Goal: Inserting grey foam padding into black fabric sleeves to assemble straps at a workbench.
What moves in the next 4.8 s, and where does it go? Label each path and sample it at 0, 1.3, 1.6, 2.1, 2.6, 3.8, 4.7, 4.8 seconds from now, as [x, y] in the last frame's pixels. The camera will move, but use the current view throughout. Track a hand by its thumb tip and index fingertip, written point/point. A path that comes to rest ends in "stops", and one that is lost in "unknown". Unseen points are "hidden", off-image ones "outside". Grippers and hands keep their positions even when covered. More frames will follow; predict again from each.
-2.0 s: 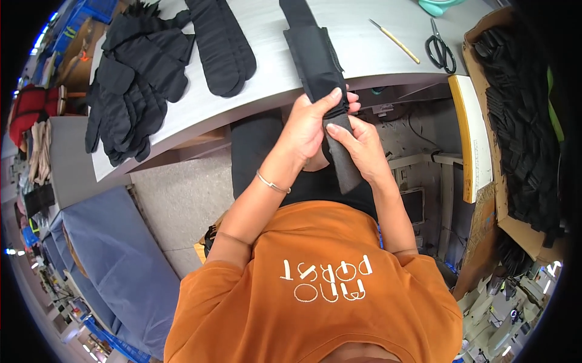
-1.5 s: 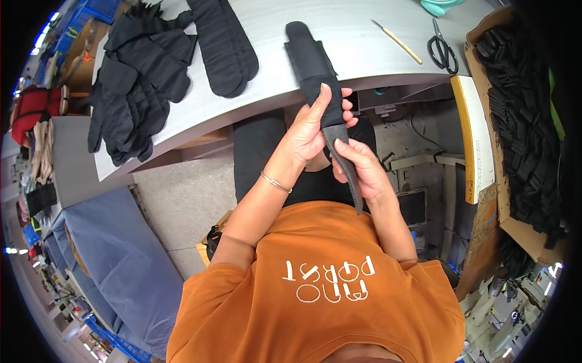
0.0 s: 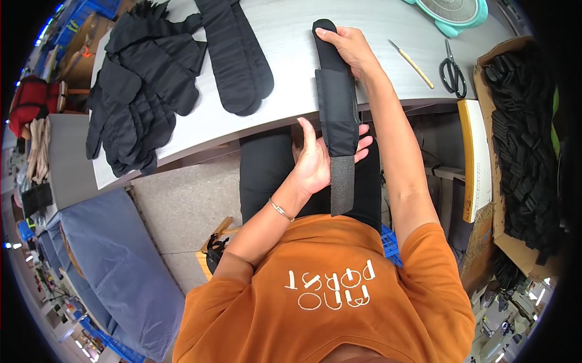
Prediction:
black fabric sleeve: [336, 91] [333, 95] [333, 96] [332, 105] [316, 110] [309, 106] [385, 95] [379, 103]
grey foam strip: [342, 183] [346, 192] [341, 188] [336, 195] hidden hidden hidden hidden
left hand: [298, 117]/[357, 123] [350, 124]/[360, 132] [345, 142]/[356, 147] [346, 161]/[355, 163] [325, 181]/[334, 176] [307, 196]/[304, 181] [336, 103]/[337, 87] [343, 87]/[341, 67]
right hand: [318, 31]/[320, 41] [308, 26]/[319, 31] [314, 17]/[321, 22] [313, 16]/[323, 21] [312, 14]/[321, 21] [315, 11]/[326, 18] [385, 45]/[378, 50] [371, 51]/[365, 56]

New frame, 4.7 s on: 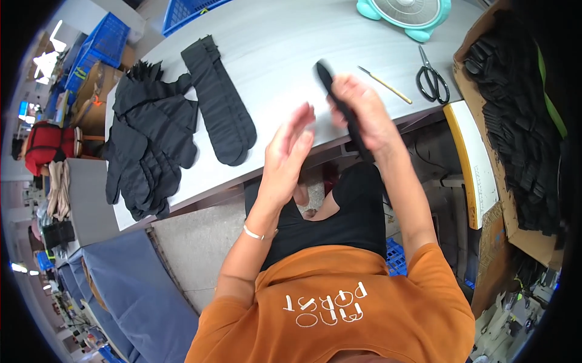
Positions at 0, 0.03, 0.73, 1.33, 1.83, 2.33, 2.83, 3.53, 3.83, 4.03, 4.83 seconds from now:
black fabric sleeve: [353, 127] [346, 137] [289, 173] [293, 209] [291, 214] [313, 206] [311, 153] [320, 141] [323, 146] [318, 134] [317, 143]
wooden-handled awl: [387, 86] [387, 86] [371, 78] [302, 162] [319, 176] [365, 121] [357, 158] [349, 192] [358, 205] [359, 202] [365, 194]
left hand: [308, 145]/[311, 128] [308, 130]/[309, 109] [258, 128]/[262, 109] [278, 170]/[282, 155] [297, 182]/[300, 170] [303, 171]/[308, 162] [269, 48]/[271, 46] unknown
right hand: [343, 79]/[339, 85] [328, 90]/[326, 95] [370, 83]/[368, 79] [312, 174]/[304, 161] [320, 185]/[319, 163] [352, 134]/[353, 121] [324, 188]/[323, 187] [329, 195]/[330, 198] [338, 206]/[338, 209] [356, 194]/[356, 189] [346, 195]/[353, 204]

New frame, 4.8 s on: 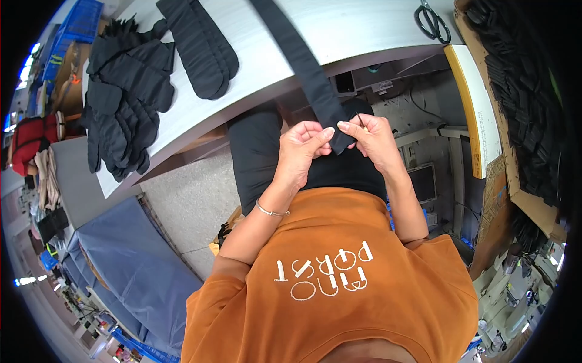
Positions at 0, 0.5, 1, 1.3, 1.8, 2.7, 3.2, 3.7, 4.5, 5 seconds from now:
black fabric sleeve: [306, 68] [297, 55] [306, 56] [294, 68] [298, 75] [307, 47] [295, 50] [292, 50] [293, 51] [329, 39]
wooden-handled awl: [362, 124] [356, 122] [351, 119] [347, 117] hidden hidden hidden [377, 132] [363, 169] [365, 164]
left hand: [328, 128]/[323, 127] [328, 128]/[321, 132] [331, 127]/[322, 134] [313, 115]/[307, 124] [313, 102]/[326, 98] [336, 76]/[356, 77] [348, 92]/[359, 88] [353, 97]/[358, 93] [330, 82]/[345, 79] [348, 60]/[368, 69]
right hand: [341, 125]/[349, 135] [339, 121]/[349, 130] [340, 128]/[343, 121] [330, 121]/[331, 110] [328, 112]/[330, 96] [356, 117]/[366, 117] [362, 111]/[368, 112] [357, 115]/[359, 119] [350, 132]/[351, 139] [363, 118]/[364, 124]

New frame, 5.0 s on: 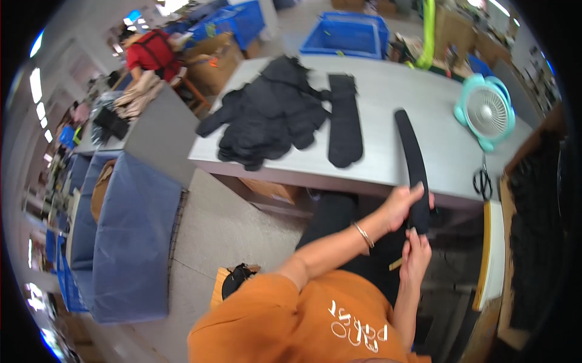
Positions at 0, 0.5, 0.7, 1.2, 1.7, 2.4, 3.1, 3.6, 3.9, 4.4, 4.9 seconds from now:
black fabric sleeve: [416, 168] [406, 171] [407, 173] [394, 168] [393, 164] [400, 170] [394, 167] [400, 164] [403, 169] [404, 169] [400, 175]
wooden-handled awl: [399, 261] [402, 260] [402, 265] [401, 247] [403, 243] [406, 238] [423, 255] [414, 244] [407, 243] [409, 250] [418, 241]
left hand: [421, 184]/[429, 195] [410, 189]/[412, 194] [407, 162]/[409, 167] [415, 156]/[405, 130] [414, 157]/[404, 131] [392, 185]/[391, 179] [403, 172]/[407, 176] [401, 168]/[409, 179] [405, 174]/[412, 184] [411, 179]/[417, 177] [415, 197]/[416, 198]
right hand: [412, 229]/[411, 233] [400, 236]/[399, 237] [400, 243]/[398, 244] [393, 226]/[393, 228] [390, 190]/[392, 198] [403, 214]/[396, 218] [425, 231]/[420, 228] [405, 224]/[416, 211] [401, 223]/[413, 215] [408, 224]/[401, 224] [410, 225]/[407, 225]

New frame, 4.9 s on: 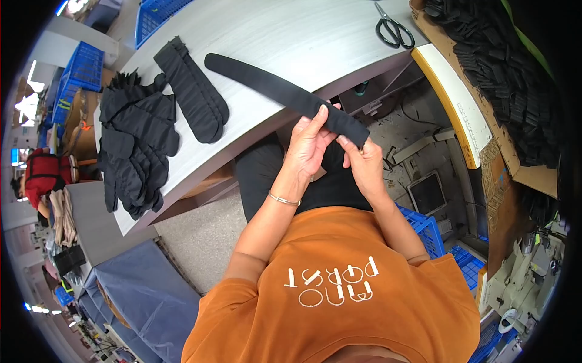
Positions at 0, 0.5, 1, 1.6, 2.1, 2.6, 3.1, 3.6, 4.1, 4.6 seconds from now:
black fabric sleeve: [291, 95] [296, 97] [284, 95] [308, 110] [302, 101] [305, 118] [302, 117] [294, 121] [293, 109] [292, 123]
wooden-handled awl: [361, 151] [354, 179] [360, 156] [379, 166] [395, 175] [383, 178] [371, 180] [360, 189] [365, 182] [347, 178]
left hand: [323, 108]/[329, 106] [321, 110]/[329, 109] [313, 104]/[320, 101] [340, 134]/[340, 122] [303, 104]/[314, 101] [337, 147]/[333, 132] [317, 124]/[318, 114] [317, 142]/[316, 132] [314, 140]/[316, 130] [313, 142]/[319, 134]
right hand: [340, 140]/[337, 141] [335, 145]/[332, 157] [339, 146]/[335, 153] [355, 145]/[358, 149] [365, 162]/[369, 150] [341, 166]/[354, 167] [352, 178]/[366, 178] [339, 184]/[349, 178] [333, 174]/[340, 165] [329, 170]/[335, 155]

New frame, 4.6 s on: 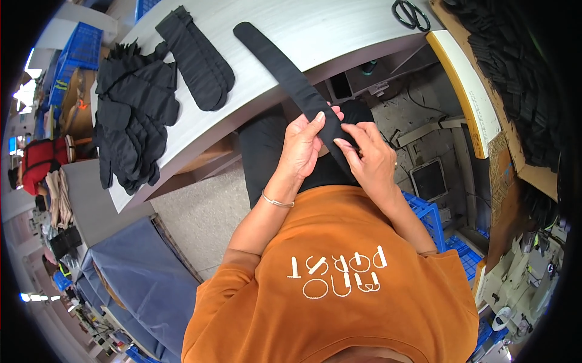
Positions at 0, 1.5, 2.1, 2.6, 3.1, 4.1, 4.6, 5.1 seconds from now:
black fabric sleeve: [302, 93] [432, 197] hidden hidden hidden hidden hidden hidden
wooden-handled awl: [358, 152] hidden hidden [340, 18] outside stops
black fabric sleeve: [197, 59] [197, 59] [197, 59] [197, 59] [200, 46] [234, 38] [238, 42] [238, 42]
grey foam strip: hidden hidden hidden hidden hidden [505, 37] [395, 50] [387, 84]
left hand: [324, 114]/[329, 106] [321, 75]/[323, 69] [241, 75]/[236, 68] [223, 109]/[211, 96] [213, 85]/[214, 84] [292, 73]/[282, 57] [372, 89]/[373, 80] [384, 139]/[386, 133]
right hand: [339, 143]/[347, 128] [418, 234]/[421, 238] [412, 150]/[415, 142] [318, 18]/[315, 11] [439, 47]/[443, 36] [478, 71]/[486, 56] [371, 153]/[366, 133] [391, 50]/[390, 42]

